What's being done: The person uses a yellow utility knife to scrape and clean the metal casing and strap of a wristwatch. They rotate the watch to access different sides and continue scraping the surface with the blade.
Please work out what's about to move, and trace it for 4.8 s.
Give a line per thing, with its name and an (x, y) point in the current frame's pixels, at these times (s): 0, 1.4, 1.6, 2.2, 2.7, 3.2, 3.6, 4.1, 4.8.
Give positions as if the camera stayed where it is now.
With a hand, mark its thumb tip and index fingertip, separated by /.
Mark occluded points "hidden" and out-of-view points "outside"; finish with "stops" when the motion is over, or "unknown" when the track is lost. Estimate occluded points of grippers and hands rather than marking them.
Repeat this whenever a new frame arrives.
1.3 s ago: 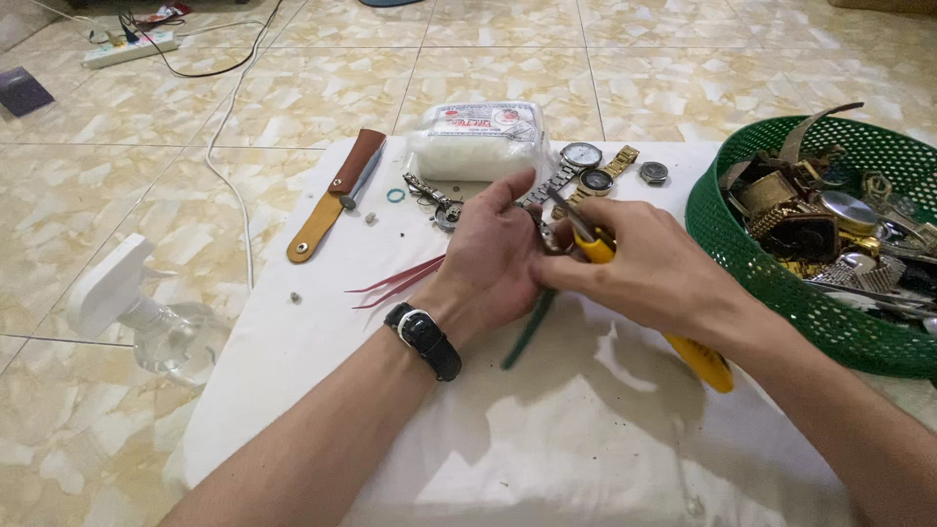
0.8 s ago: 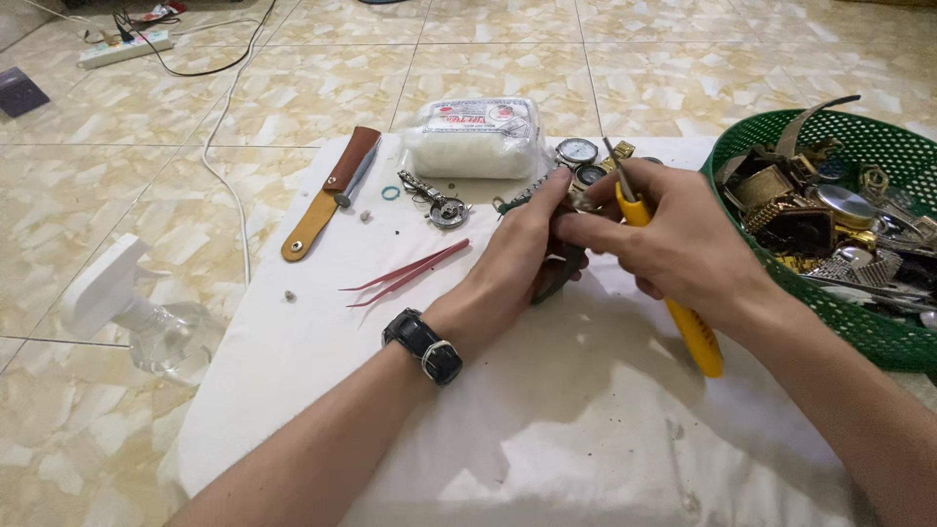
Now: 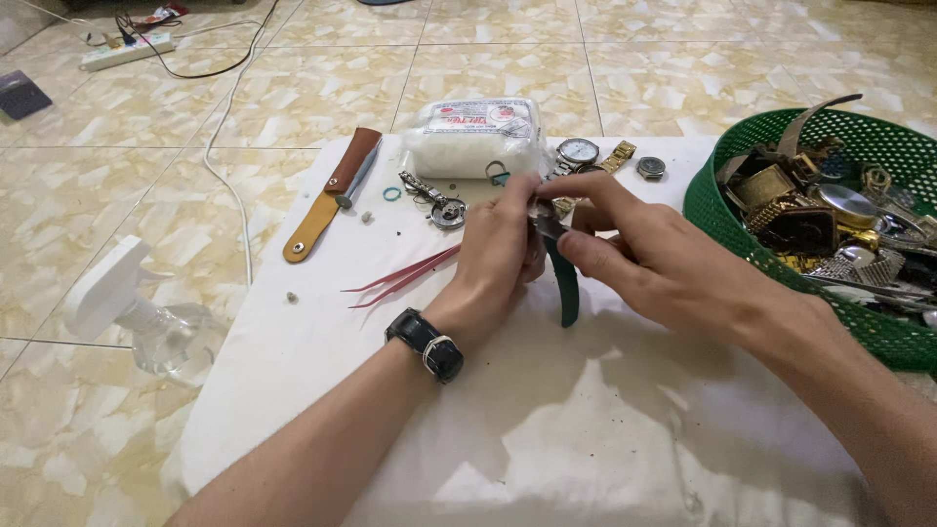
yellow utility knife: hidden (760, 328) (760, 320) (716, 375) (709, 333) (686, 345) (652, 386) (635, 388) (655, 334)
left hand: (537, 178)/(525, 228) (538, 192)/(542, 249) (532, 193)/(510, 236) (514, 197)/(507, 233) (530, 194)/(528, 250) (525, 195)/(516, 247) (518, 197)/(500, 236) (515, 196)/(499, 235) (531, 178)/(565, 204)
right hand: (566, 238)/(534, 194) (573, 250)/(537, 218) (566, 245)/(538, 214) (549, 254)/(538, 206) (570, 251)/(540, 210) (557, 253)/(532, 218) (544, 255)/(537, 213) (542, 253)/(516, 253) (568, 222)/(534, 192)

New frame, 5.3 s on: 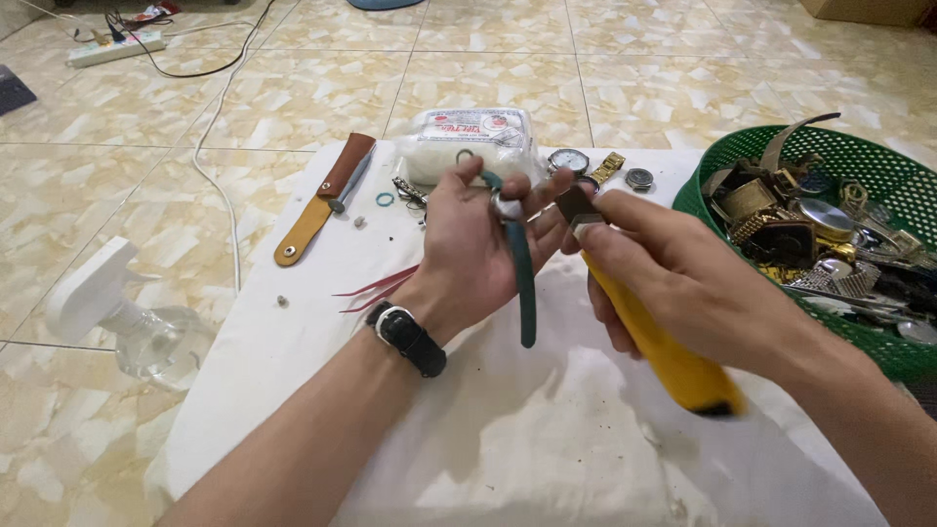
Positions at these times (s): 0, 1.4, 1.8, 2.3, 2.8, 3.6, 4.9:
yellow utility knife: (647, 325) (588, 288) (554, 252) (546, 251) hidden hidden hidden
wristwatch with green strap: (508, 208) (514, 244) (521, 233) (524, 239) (523, 247) (530, 266) (536, 263)
left hand: (484, 158)/(503, 198) (470, 172)/(504, 211) (481, 149)/(504, 201) (482, 130)/(514, 202) (496, 148)/(516, 215) (475, 174)/(555, 241) (503, 199)/(562, 217)
right hand: (585, 237)/(582, 271) (570, 239)/(574, 266) (558, 269)/(552, 260) (552, 267)/(549, 270) (548, 286)/(567, 290) (579, 333)/(555, 289) (576, 361)/(559, 293)

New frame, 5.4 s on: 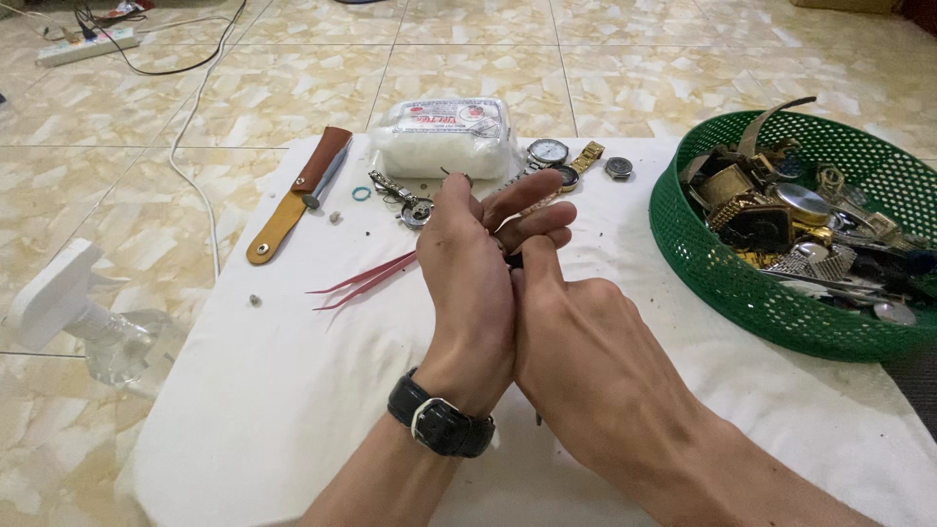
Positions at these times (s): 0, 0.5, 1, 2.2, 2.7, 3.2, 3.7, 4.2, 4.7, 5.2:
yellow utility knife: hidden hidden (516, 261) (656, 268) (634, 289) (630, 298) (615, 317) (608, 329) (600, 350) (599, 354)
wristwatch with green strap: (507, 249) (506, 249) (491, 244) (529, 164) (563, 175) (581, 169) (589, 171) (583, 180) (574, 172) (575, 172)
left hand: (468, 186)/(523, 189) (469, 190)/(551, 192) (457, 155)/(484, 194) (471, 113)/(496, 142) (525, 179)/(540, 183) (578, 201)/(550, 173) (591, 206)/(577, 198) (596, 201)/(562, 175) (595, 184)/(548, 156) (595, 184)/(555, 159)
right hand: (532, 338)/(529, 282) (546, 272)/(531, 327) (512, 280)/(511, 254) (570, 172)/(570, 182) (591, 172)/(587, 173) (596, 169)/(591, 186) (597, 191)/(585, 205) (594, 199)/(600, 229) (579, 192)/(537, 225) (567, 195)/(539, 230)

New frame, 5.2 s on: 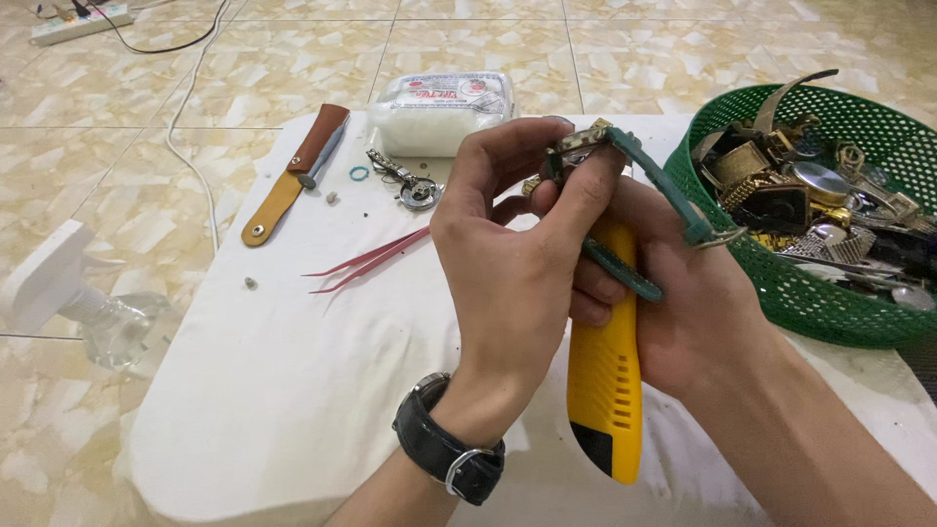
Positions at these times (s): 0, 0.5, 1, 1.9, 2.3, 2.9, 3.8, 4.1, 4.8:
yellow utility knife: (606, 340) (606, 333) (705, 283) (669, 293) (677, 295) (689, 300) (667, 306) (659, 314) (657, 321)
wristwatch with green strap: (583, 145) (587, 148) (590, 156) (568, 164) (532, 182) (559, 149) (552, 155) (545, 157) (549, 167)
left hand: (605, 157)/(562, 130) (608, 163)/(587, 128) (601, 191)/(599, 140) (522, 112)/(648, 147) (489, 122)/(538, 165) (532, 122)/(567, 168) (525, 128)/(550, 179) (520, 143)/(546, 177) (531, 129)/(553, 179)
right hand: (574, 171)/(544, 208) (580, 175)/(542, 201) (712, 128)/(630, 170) (569, 198)/(595, 261) (590, 214)/(582, 202) (614, 172)/(566, 122) (595, 194)/(555, 139) (584, 193)/(553, 143) (578, 212)/(541, 144)

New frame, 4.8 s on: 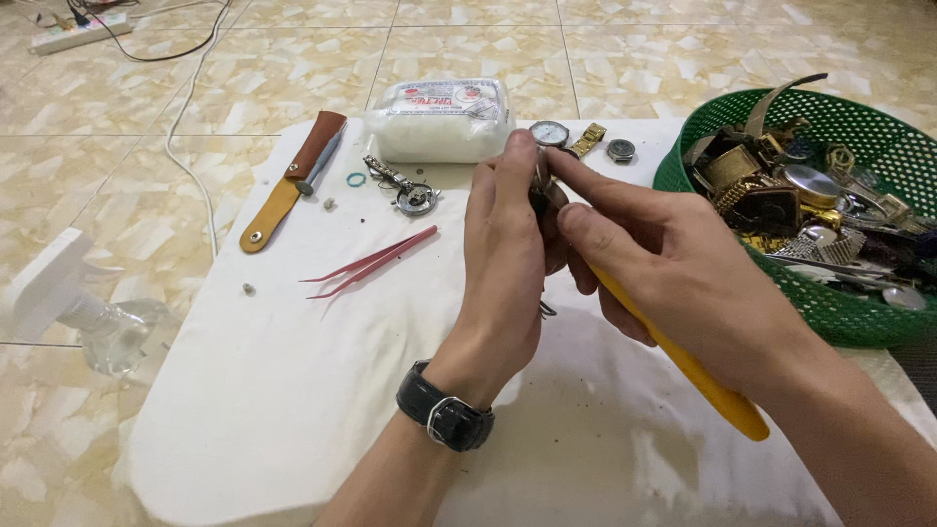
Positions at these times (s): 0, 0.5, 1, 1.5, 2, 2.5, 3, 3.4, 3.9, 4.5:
yellow utility knife: (647, 322) (645, 318) (627, 333) (635, 329) (633, 330) (642, 335) (617, 369) (622, 353) (629, 365) (700, 403)
wristwatch with green strap: (540, 173) (541, 180) (529, 173) (528, 174) (530, 176) (532, 180) (513, 185) (520, 184) (522, 177) (520, 190)
left hand: (521, 135)/(544, 184) (513, 146)/(538, 165) (501, 148)/(538, 166) (494, 152)/(547, 169) (492, 154)/(539, 165) (499, 152)/(542, 169) (478, 165)/(524, 171) (482, 166)/(529, 165) (483, 159)/(533, 214) (472, 137)/(525, 219)
right hand: (568, 217)/(532, 150) (566, 203)/(530, 154) (556, 212)/(534, 164) (554, 207)/(520, 197) (556, 208)/(520, 195) (555, 211)/(516, 193) (533, 217)/(499, 168) (559, 216)/(524, 160) (550, 225)/(520, 146) (540, 237)/(519, 188)

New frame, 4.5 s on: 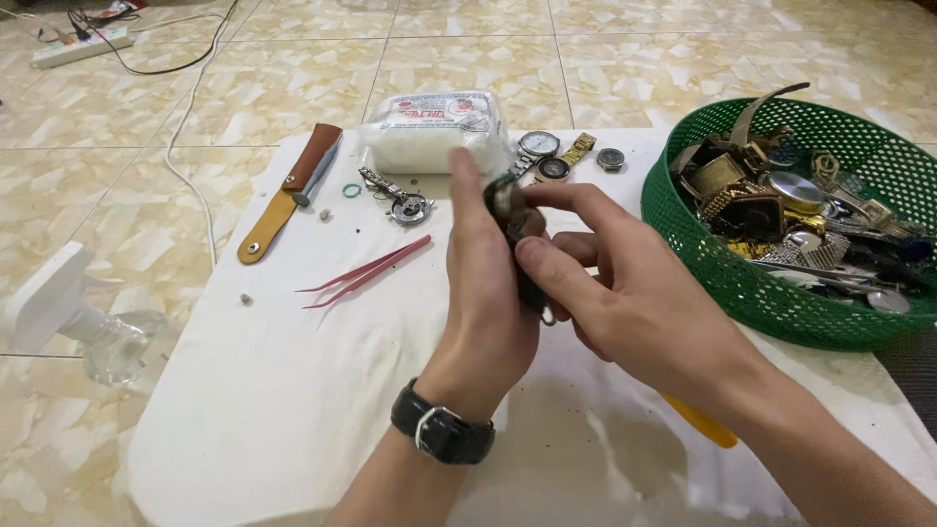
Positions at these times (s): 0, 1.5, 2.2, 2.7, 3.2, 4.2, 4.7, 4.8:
yellow utility knife: (681, 407) (644, 354) (644, 341) (646, 350) (625, 361) (658, 345) (626, 364) (623, 364)
wristwatch with green strap: (507, 202) (517, 216) (513, 218) (515, 217) (499, 222) (508, 220) (500, 222) (500, 222)
left hand: (459, 152)/(511, 230) (493, 196)/(506, 237) (488, 199)/(484, 243) (483, 191)/(485, 244) (473, 205)/(469, 248) (483, 186)/(479, 248) (471, 187)/(467, 245) (474, 191)/(464, 247)
right hand: (526, 247)/(506, 200) (540, 244)/(501, 200) (545, 246)/(508, 196) (541, 250)/(496, 197) (514, 255)/(479, 212) (528, 246)/(482, 208) (518, 253)/(485, 200) (519, 252)/(486, 202)

